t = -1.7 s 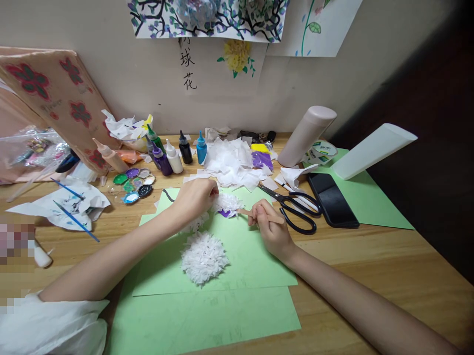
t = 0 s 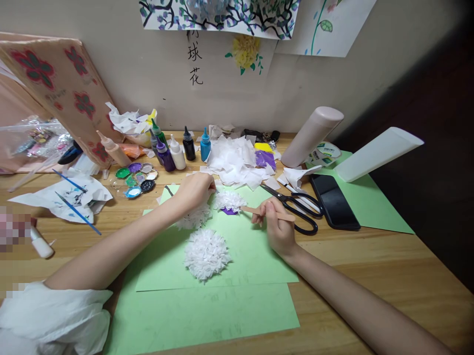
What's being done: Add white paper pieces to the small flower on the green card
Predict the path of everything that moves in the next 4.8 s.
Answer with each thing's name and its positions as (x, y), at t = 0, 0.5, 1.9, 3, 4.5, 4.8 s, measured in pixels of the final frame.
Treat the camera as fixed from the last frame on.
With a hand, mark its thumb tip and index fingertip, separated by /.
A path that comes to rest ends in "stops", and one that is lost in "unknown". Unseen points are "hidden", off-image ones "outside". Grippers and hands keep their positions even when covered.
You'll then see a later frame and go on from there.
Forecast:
wooden craft stick: (267, 213) (264, 223) (269, 224) (270, 240) (257, 227) (258, 224)
left hand: (212, 190)/(212, 192) (212, 190)/(212, 192) (209, 190)/(212, 192) (227, 204)/(229, 206) (206, 191)/(207, 191) (206, 191)/(207, 191)
right hand: (268, 204)/(261, 216) (261, 216)/(257, 227) (271, 215)/(264, 230) (269, 237)/(263, 245) (256, 222)/(251, 233) (255, 218)/(251, 229)

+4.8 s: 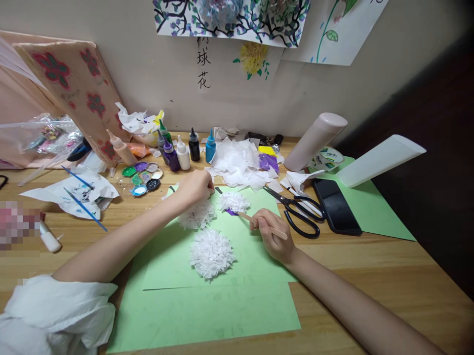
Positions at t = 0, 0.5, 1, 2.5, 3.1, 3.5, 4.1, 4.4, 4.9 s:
wooden craft stick: (262, 225) (263, 216) (272, 226) (254, 221) (254, 226) (254, 220) stops
left hand: (211, 191)/(211, 191) (211, 191)/(210, 191) (210, 181)/(209, 183) (215, 194)/(214, 195) stops
right hand: (259, 219)/(254, 230) (257, 210)/(254, 223) (272, 220)/(265, 231) (249, 216)/(246, 225) (249, 224)/(245, 231) (249, 216)/(245, 225) (254, 218)/(250, 228) (255, 219)/(251, 231) (252, 216)/(248, 228)

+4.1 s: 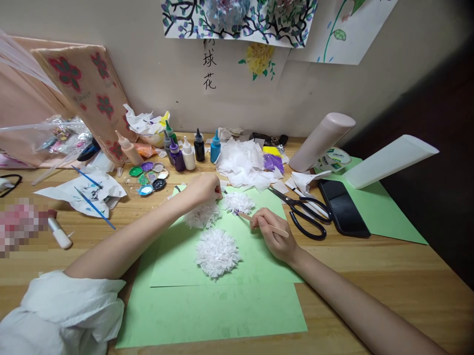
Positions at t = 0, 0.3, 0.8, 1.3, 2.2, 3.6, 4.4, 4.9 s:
wooden craft stick: (262, 224) (263, 224) (261, 222) (265, 223) (264, 225) (259, 225) (252, 226) (260, 227)
left hand: (219, 196)/(218, 197) (219, 196)/(218, 198) (218, 196)/(216, 197) (222, 195)/(217, 193) (228, 198)/(227, 199) (227, 203)/(229, 206) (215, 184)/(215, 187) (218, 182)/(216, 186)
right hand: (259, 218)/(255, 228) (261, 220)/(257, 231) (258, 216)/(253, 228) (261, 215)/(257, 228) (261, 218)/(257, 231) (258, 219)/(252, 229) (248, 222)/(248, 227) (257, 221)/(256, 222)

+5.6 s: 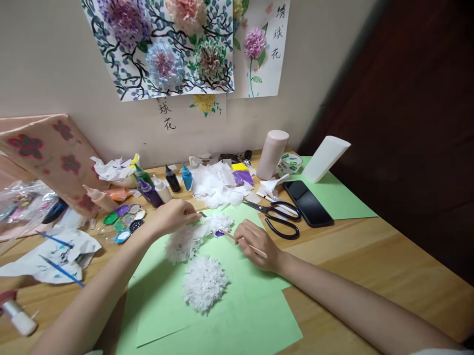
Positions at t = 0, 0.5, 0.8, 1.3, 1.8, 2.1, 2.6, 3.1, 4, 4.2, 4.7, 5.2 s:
wooden craft stick: (244, 244) (244, 247) (245, 245) (245, 245) (245, 245) (245, 245) (248, 244) (247, 236) (252, 234) (252, 233) (254, 238) (254, 220)
small white paper piece: hidden (202, 225) (226, 235) (235, 241) (234, 243) (231, 258) (229, 259) (231, 240) (229, 232) (229, 231) (232, 236) (235, 237)
left hand: (200, 216)/(194, 222) (203, 217)/(197, 222) (223, 226)/(216, 232) (236, 233)/(229, 241) (233, 234)/(226, 242) (232, 253)/(225, 256) (225, 248)/(227, 250) (226, 232)/(224, 234) (226, 226)/(223, 230) (216, 213)/(215, 212) (204, 219)/(204, 220) (203, 219)/(203, 221)
right hand: (240, 240)/(237, 247) (236, 247)/(236, 250) (269, 239)/(268, 208) (296, 201)/(314, 189) (298, 201)/(316, 189) (293, 200)/(304, 188) (254, 246)/(255, 246) (253, 236)/(254, 239) (257, 234)/(259, 237) (258, 234)/(259, 237) (258, 239)/(263, 244) (262, 226)/(257, 221)

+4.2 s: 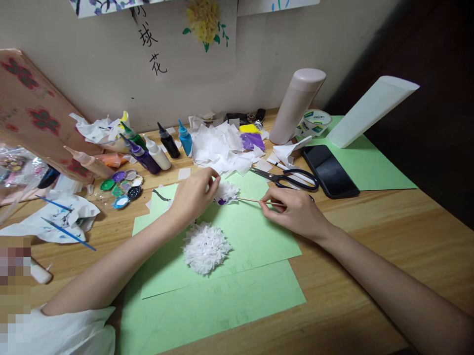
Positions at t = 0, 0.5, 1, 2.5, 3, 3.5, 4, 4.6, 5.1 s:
wooden craft stick: (259, 203) (261, 209) (263, 189) (248, 192) (256, 196) (258, 213) (259, 204) (255, 212) (253, 207)
small white paper piece: (233, 200) (236, 205) (239, 207) (227, 198) (229, 200) (223, 196) (233, 210) (229, 200) hidden
left hand: (217, 180)/(217, 180) (205, 187)/(205, 189) (204, 187)/(204, 189) (231, 195)/(230, 192) (228, 193)/(227, 195) (218, 203)/(217, 202) (231, 204)/(232, 205) (227, 192)/(228, 193) (213, 176)/(216, 176)
right hand: (265, 204)/(267, 207) (266, 210)/(271, 215) (273, 195)/(267, 190) (238, 196)/(243, 193) (266, 196)/(259, 212) (278, 207)/(277, 229) (270, 194)/(265, 218) (265, 208)/(265, 228) (258, 203)/(261, 223)

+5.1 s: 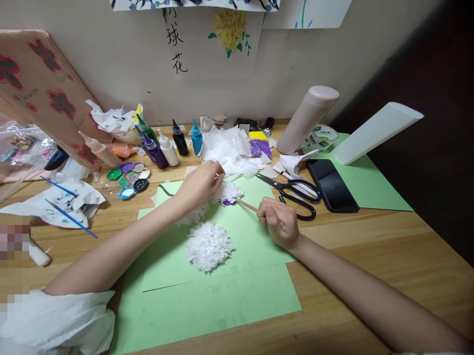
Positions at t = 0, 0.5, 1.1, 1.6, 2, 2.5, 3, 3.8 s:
wooden craft stick: (260, 211) (248, 182) (254, 190) (257, 201) (257, 199) (253, 192) (266, 185) (257, 204)
left hand: (222, 176)/(224, 177) (213, 185)/(214, 186) (218, 185)/(217, 180) (218, 186)/(217, 181) (217, 184)/(214, 184) (214, 185)/(214, 186) (217, 182)/(216, 180) (213, 166)/(210, 173)
right hand: (266, 208)/(266, 227) (245, 159)/(256, 187) (249, 176)/(262, 200) (256, 182)/(272, 209) (251, 183)/(266, 208) (247, 182)/(261, 205) (287, 154)/(289, 188) (281, 176)/(280, 203)

